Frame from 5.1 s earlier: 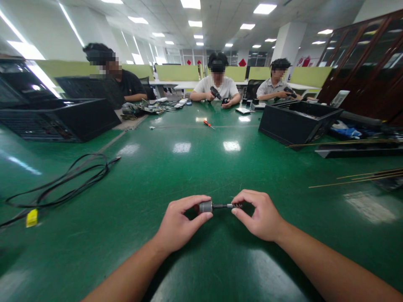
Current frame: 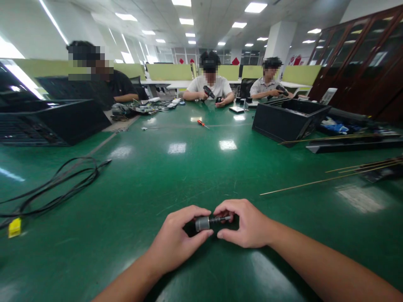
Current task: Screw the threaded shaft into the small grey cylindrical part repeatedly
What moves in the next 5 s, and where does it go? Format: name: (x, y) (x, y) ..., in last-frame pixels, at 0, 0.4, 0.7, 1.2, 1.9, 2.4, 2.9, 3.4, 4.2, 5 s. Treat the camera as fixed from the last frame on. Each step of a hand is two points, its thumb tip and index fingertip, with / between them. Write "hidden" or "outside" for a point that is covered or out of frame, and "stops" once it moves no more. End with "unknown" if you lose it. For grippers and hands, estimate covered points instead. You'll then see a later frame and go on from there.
right hand: (221, 237)/(215, 220) (220, 231)/(214, 221) (219, 230)/(215, 226) stops

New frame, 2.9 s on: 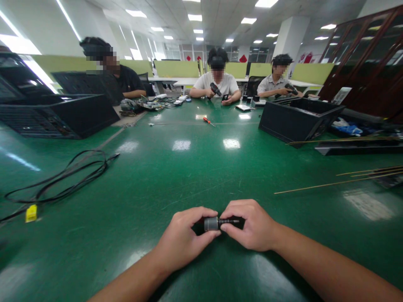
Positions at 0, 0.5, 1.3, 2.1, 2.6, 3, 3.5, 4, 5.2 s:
small grey cylindrical motor with shaft: (212, 224) (211, 222) (209, 222) (209, 221) (209, 221) (208, 221) (207, 221) (207, 220) (204, 217)
black coil spring: (225, 221) (225, 221) (224, 220) (224, 219) (225, 219) (226, 218) (226, 218) (227, 217) (229, 214)
left hand: (217, 231)/(219, 219) (217, 231)/(219, 219) (216, 231)/(217, 219) (214, 230)/(216, 218) (214, 229)/(215, 217) (214, 228)/(215, 216) (213, 228)/(214, 215) (212, 227)/(213, 214) (209, 224)/(209, 210)
right hand: (224, 228)/(221, 225) (224, 228)/(221, 225) (224, 228)/(221, 223) (225, 227)/(221, 223) (225, 225)/(222, 222) (225, 225)/(222, 222) (226, 224)/(223, 221) (226, 224)/(224, 221) (228, 220)/(225, 218)

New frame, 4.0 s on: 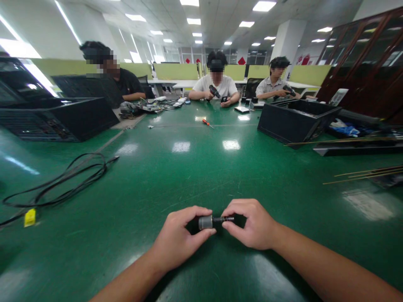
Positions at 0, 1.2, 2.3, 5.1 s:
right hand: (225, 226)/(223, 223) (227, 222)/(224, 221) (227, 220)/(225, 219) (228, 247)/(214, 234)

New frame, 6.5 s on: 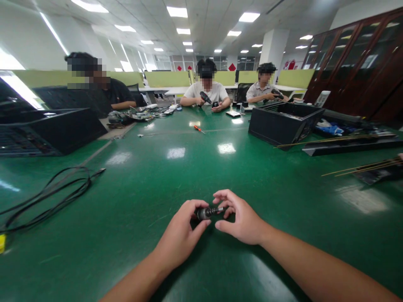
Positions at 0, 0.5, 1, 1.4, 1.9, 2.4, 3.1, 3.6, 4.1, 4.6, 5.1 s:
black coil spring: (212, 211) (217, 215) (220, 216) stops
left hand: (208, 219)/(210, 207) (211, 225)/(211, 212) stops
right hand: (217, 228)/(214, 199) (220, 229)/(214, 212) (221, 227)/(215, 217) (219, 227)/(214, 219) stops

